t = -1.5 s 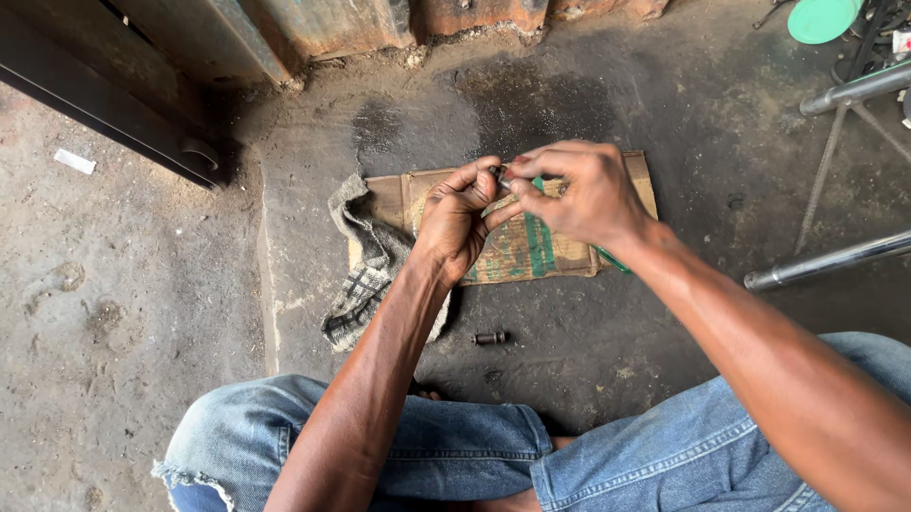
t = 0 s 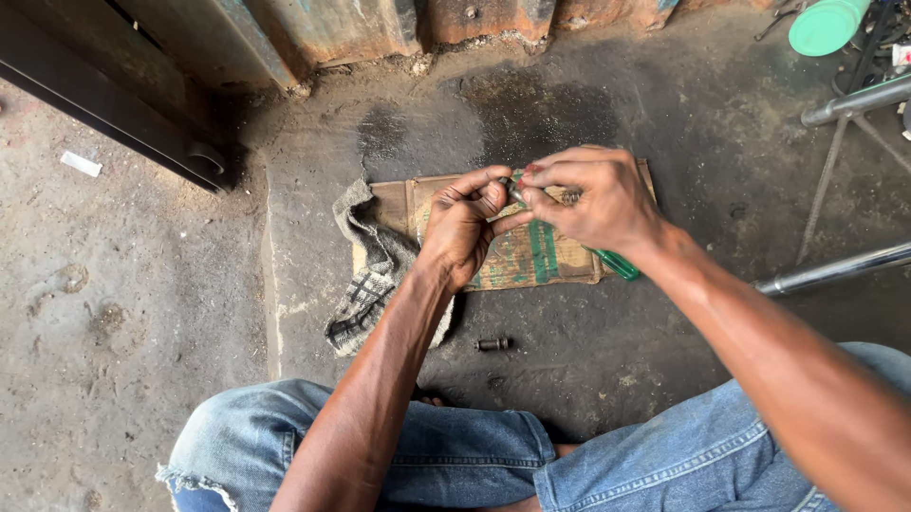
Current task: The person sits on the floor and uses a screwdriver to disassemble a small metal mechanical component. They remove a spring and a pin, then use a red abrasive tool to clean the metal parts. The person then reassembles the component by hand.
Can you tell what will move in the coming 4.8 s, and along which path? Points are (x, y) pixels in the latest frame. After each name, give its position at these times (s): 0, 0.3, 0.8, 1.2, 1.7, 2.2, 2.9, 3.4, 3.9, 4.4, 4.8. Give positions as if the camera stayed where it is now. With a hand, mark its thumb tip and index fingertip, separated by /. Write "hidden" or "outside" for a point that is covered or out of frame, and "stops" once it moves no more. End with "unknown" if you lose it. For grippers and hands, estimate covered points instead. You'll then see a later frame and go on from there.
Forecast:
small red abrasive piece: (525, 176) (529, 175) (530, 173) (525, 178) (530, 176) (519, 198) (551, 155) (521, 184) (513, 198) (535, 172) (521, 190)
right hand: (525, 201)/(526, 193) (524, 204)/(528, 195) (526, 202)/(528, 195) (525, 209)/(528, 198) (522, 206)/(526, 201) (525, 218)/(526, 204) (553, 175)/(553, 161) (529, 205)/(529, 185) (522, 203)/(522, 203) (538, 197)/(536, 181) (523, 213)/(525, 194)

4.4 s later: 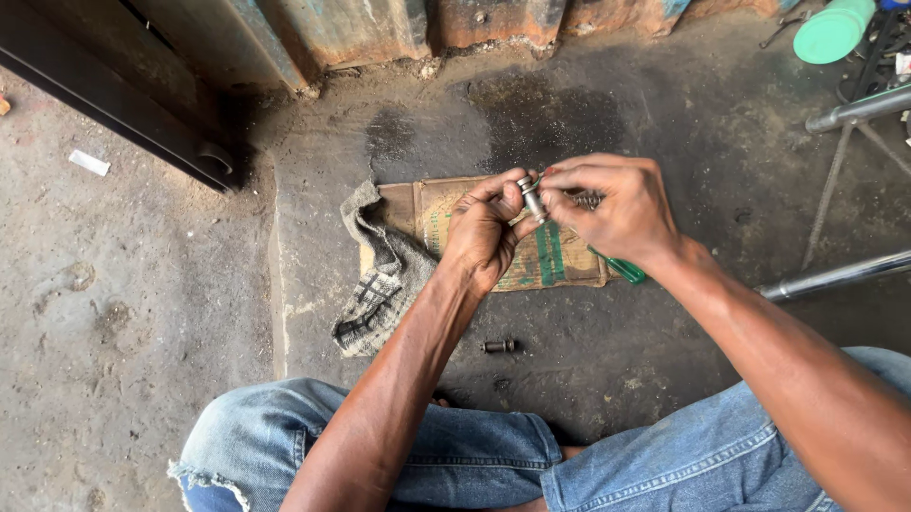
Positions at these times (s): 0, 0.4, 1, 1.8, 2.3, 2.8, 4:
small cylindrical metal component: (531, 198) (520, 191) (518, 185) (517, 185) (519, 189) (516, 195) (523, 196)
small red abrasive piece: (548, 174) (534, 192) (528, 192) (525, 197) (537, 185) (550, 178) (533, 186)
left hand: (511, 180)/(524, 173) (507, 180)/(518, 174) (504, 184)/(512, 174) (505, 185)/(512, 174) (509, 186)/(515, 175) (497, 176)/(508, 160) (507, 190)/(517, 175)
right hand: (551, 199)/(549, 183) (535, 214)/(537, 196) (529, 218)/(526, 201) (531, 213)/(531, 205) (537, 204)/(537, 193) (558, 186)/(556, 174) (533, 213)/(535, 194)

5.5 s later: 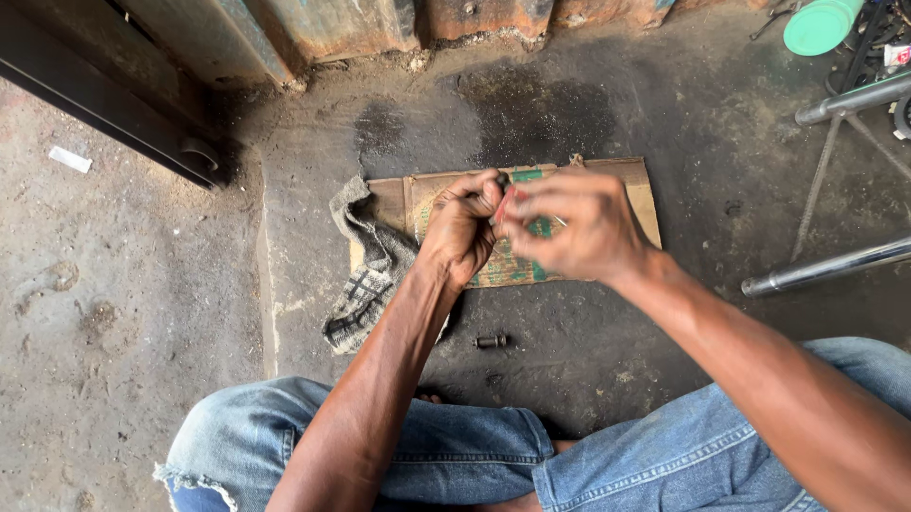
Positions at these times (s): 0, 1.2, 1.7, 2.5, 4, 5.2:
small red abrasive piece: (505, 203) (523, 190) (522, 197) (516, 197) (517, 195) (545, 170)
right hand: (514, 214)/(519, 205) (526, 218)/(525, 213) (533, 211)/(536, 198) (522, 215)/(520, 206) (522, 213)/(524, 201) (547, 193)/(545, 177)

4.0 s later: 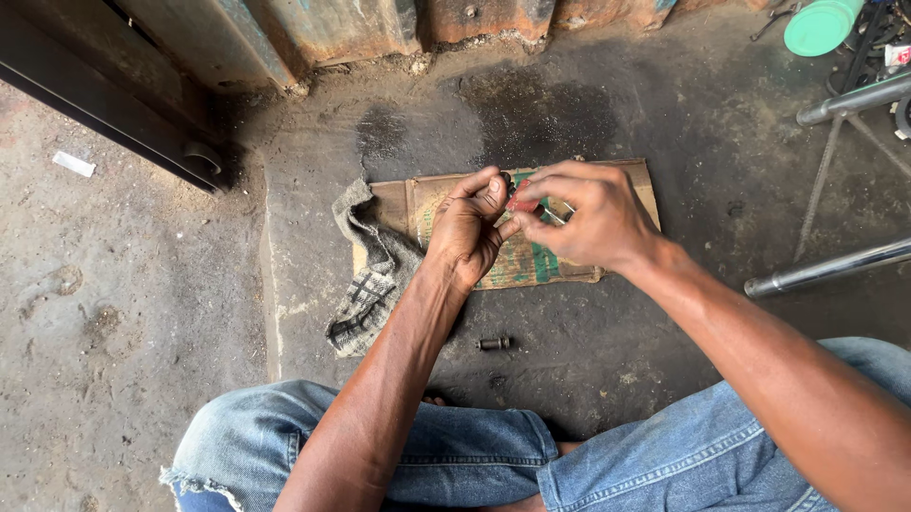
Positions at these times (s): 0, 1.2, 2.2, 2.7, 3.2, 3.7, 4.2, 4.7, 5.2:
small red abrasive piece: (520, 198) (547, 173) (522, 182) (523, 181) (519, 191) (514, 193) (507, 205) (511, 200) (524, 181)
right hand: (524, 215)/(527, 203) (550, 196)/(548, 179) (519, 211)/(522, 203) (519, 211)/(525, 203) (520, 217)/(519, 210) (517, 216)/(518, 206) (515, 220)/(517, 214) (515, 209)/(520, 202) (522, 212)/(525, 210)

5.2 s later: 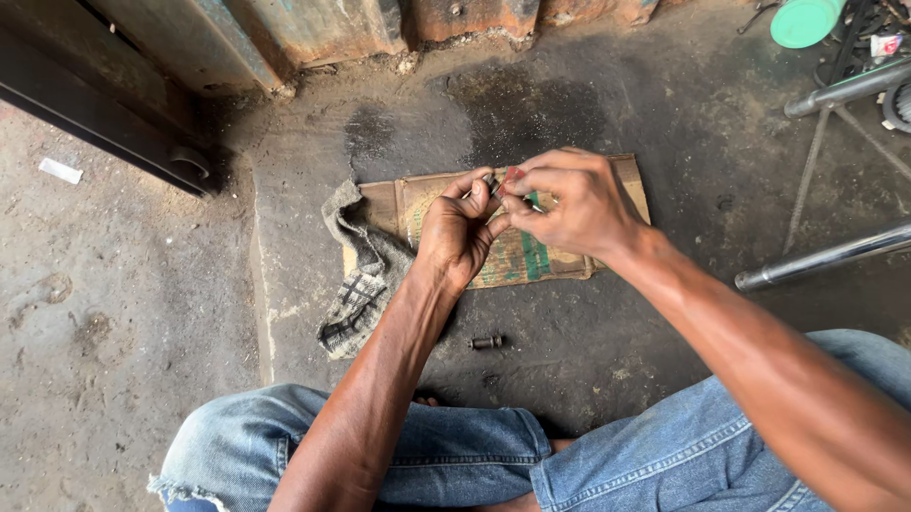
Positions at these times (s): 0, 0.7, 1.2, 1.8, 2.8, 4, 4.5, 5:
small red abrasive piece: (510, 178) (516, 171) (495, 190) (496, 193) (504, 185) (517, 168) (509, 169) (501, 185)
left hand: (477, 186)/(485, 171) (460, 178)/(465, 176) (475, 173)/(486, 173) (476, 170)/(492, 176) (479, 173)/(493, 175) (471, 172)/(486, 167) (479, 181)/(493, 173) (481, 183)/(493, 175)
right hand: (508, 209)/(511, 207) (520, 190)/(519, 176) (501, 213)/(503, 197) (503, 200)/(505, 199) (509, 199)/(510, 191) (519, 189)/(515, 174) (507, 200)/(507, 191) (506, 213)/(506, 206)

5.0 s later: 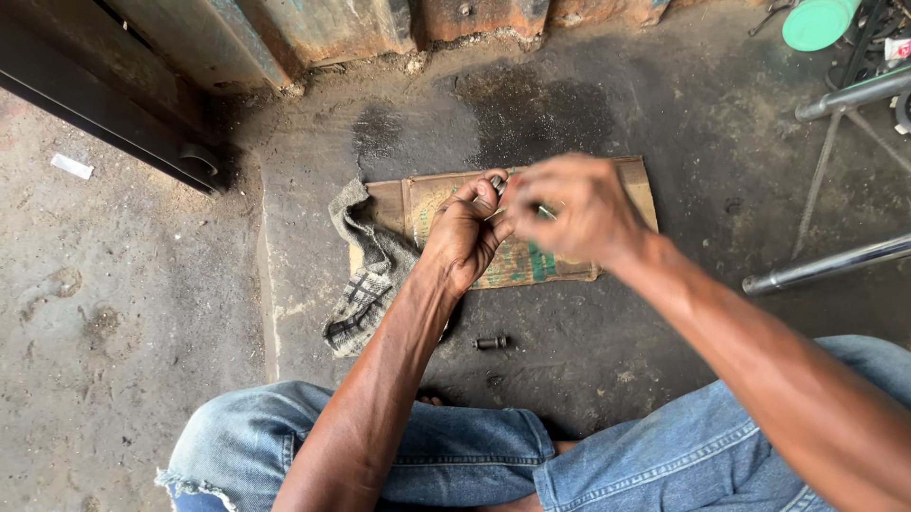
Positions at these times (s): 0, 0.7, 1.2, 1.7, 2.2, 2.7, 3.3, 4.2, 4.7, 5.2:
small cylindrical metal component: (500, 186) (499, 184) (512, 189) (510, 191) (509, 192) (501, 186) (507, 188) (520, 190) (505, 186) (514, 193)
small red abrasive piece: (510, 186) (511, 191) (527, 165) (515, 167) (515, 167) (508, 187) (514, 165) (520, 174) (510, 173) (516, 167)
right hand: (514, 214)/(514, 208) (517, 213)/(518, 204) (531, 185)/(531, 168) (516, 192)/(516, 176) (512, 198)/(514, 187) (516, 207)/(515, 194) (515, 198)/(512, 190) (534, 176)/(520, 166) (512, 196)/(513, 180) (516, 191)/(516, 180)

